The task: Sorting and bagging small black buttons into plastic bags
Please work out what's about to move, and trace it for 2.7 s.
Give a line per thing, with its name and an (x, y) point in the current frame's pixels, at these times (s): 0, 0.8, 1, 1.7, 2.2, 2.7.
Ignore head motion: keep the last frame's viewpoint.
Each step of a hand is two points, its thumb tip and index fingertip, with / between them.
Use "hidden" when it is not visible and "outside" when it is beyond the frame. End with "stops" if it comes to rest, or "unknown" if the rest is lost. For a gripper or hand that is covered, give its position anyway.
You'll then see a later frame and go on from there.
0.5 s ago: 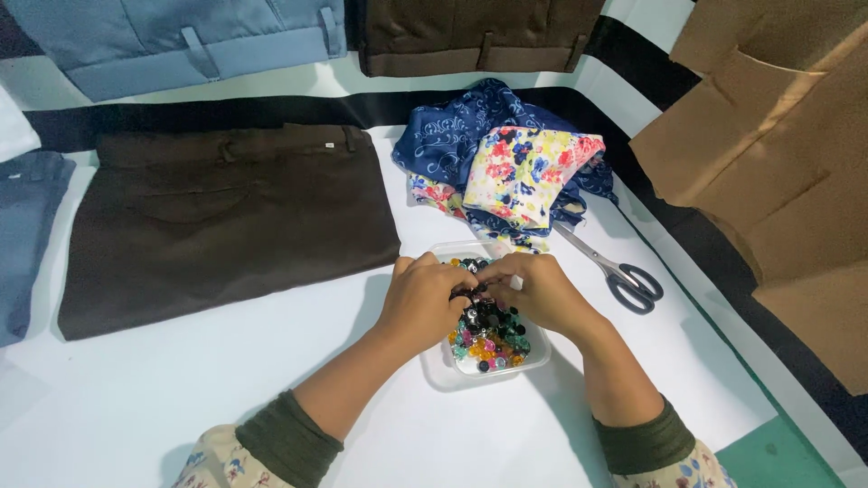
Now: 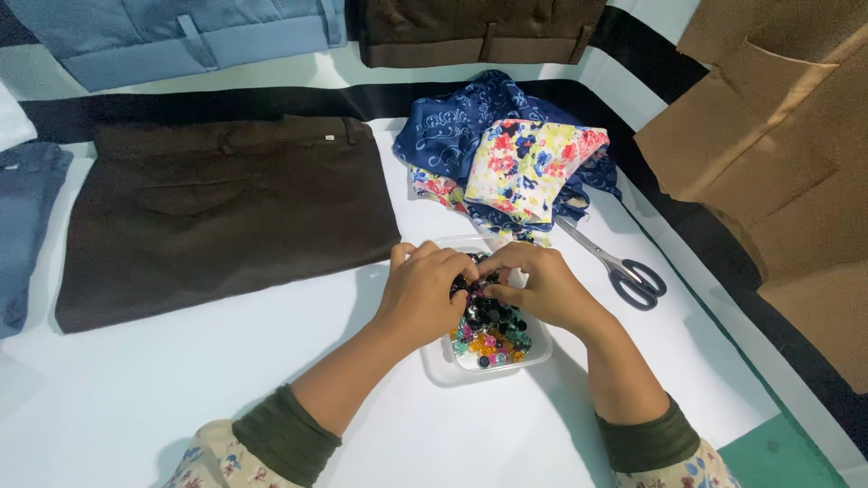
small black button: hidden hidden hidden hidden (327, 327) (281, 329)
small black button: hidden hidden hidden hidden (336, 390) (300, 330)
left hand: (462, 294)/(471, 279) (463, 313)/(464, 308) (467, 311)/(465, 308) (458, 292)/(452, 293) (318, 333)/(314, 337) (267, 335)/(264, 343)
right hand: (486, 294)/(476, 276) (492, 321)/(486, 313) (495, 319)/(486, 309) (486, 286)/(481, 278) (346, 387)/(342, 383) (310, 329)/(312, 327)

